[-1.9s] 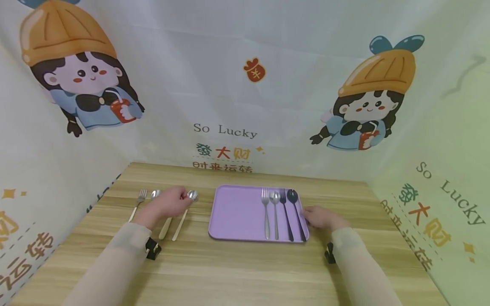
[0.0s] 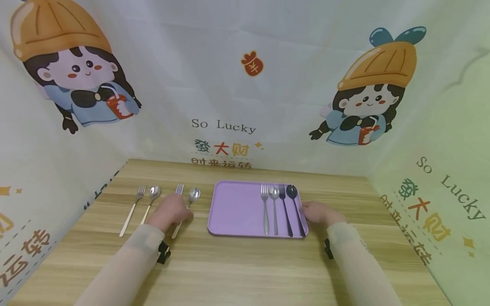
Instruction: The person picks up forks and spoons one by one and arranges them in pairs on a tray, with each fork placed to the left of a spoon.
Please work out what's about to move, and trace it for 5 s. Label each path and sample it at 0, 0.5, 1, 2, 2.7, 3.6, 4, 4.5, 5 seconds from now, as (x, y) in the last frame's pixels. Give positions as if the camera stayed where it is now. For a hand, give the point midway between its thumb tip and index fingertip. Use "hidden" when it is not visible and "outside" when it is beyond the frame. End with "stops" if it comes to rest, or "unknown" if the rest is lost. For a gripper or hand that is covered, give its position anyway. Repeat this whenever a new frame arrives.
metal spoon with cream handle: (185, 212) (192, 208) (209, 199) (243, 203) (250, 205) (254, 208) stops
left hand: (185, 212) (187, 208) (204, 200) (235, 203) (242, 204) (245, 209) (242, 206) (221, 193) (185, 187)

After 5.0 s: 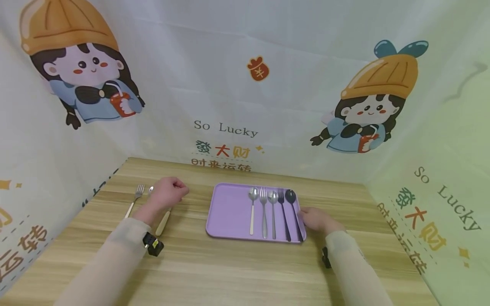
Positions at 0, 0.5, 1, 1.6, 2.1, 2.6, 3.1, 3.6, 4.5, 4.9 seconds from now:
metal fork with thin cream handle: (131, 208) (131, 208) (130, 209) (126, 210) (123, 211) (127, 200) (151, 187) (185, 189) (224, 206) (233, 210)
left hand: (185, 187) (143, 193) (127, 209) (127, 209) (124, 210) (128, 202) (154, 190) (185, 189) (222, 204) (229, 210)

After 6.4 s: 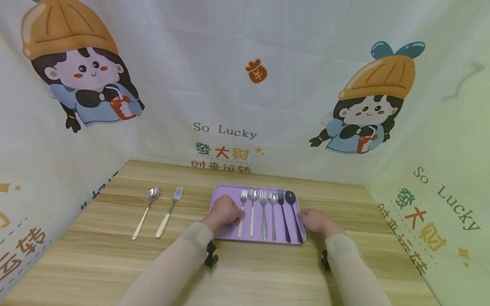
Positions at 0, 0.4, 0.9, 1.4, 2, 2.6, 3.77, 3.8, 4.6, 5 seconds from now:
left hand: (236, 213) (237, 209) (230, 204) (226, 202) stops

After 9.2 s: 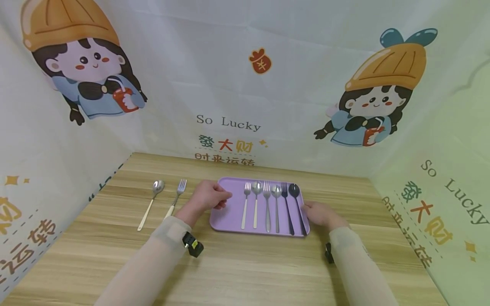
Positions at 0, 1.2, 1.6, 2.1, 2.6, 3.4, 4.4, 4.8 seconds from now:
left hand: (224, 194) (222, 193) (222, 193) (222, 193) (221, 192) (219, 191) (188, 179) (163, 179)

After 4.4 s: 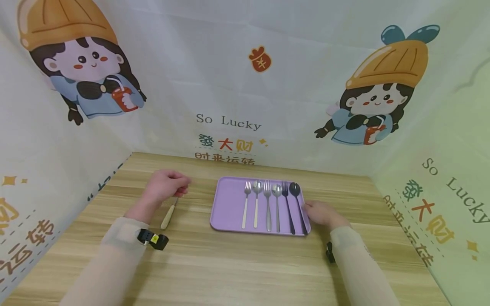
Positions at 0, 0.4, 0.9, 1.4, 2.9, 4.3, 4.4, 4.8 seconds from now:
left hand: (188, 178) (163, 178) (150, 192) (148, 200) stops

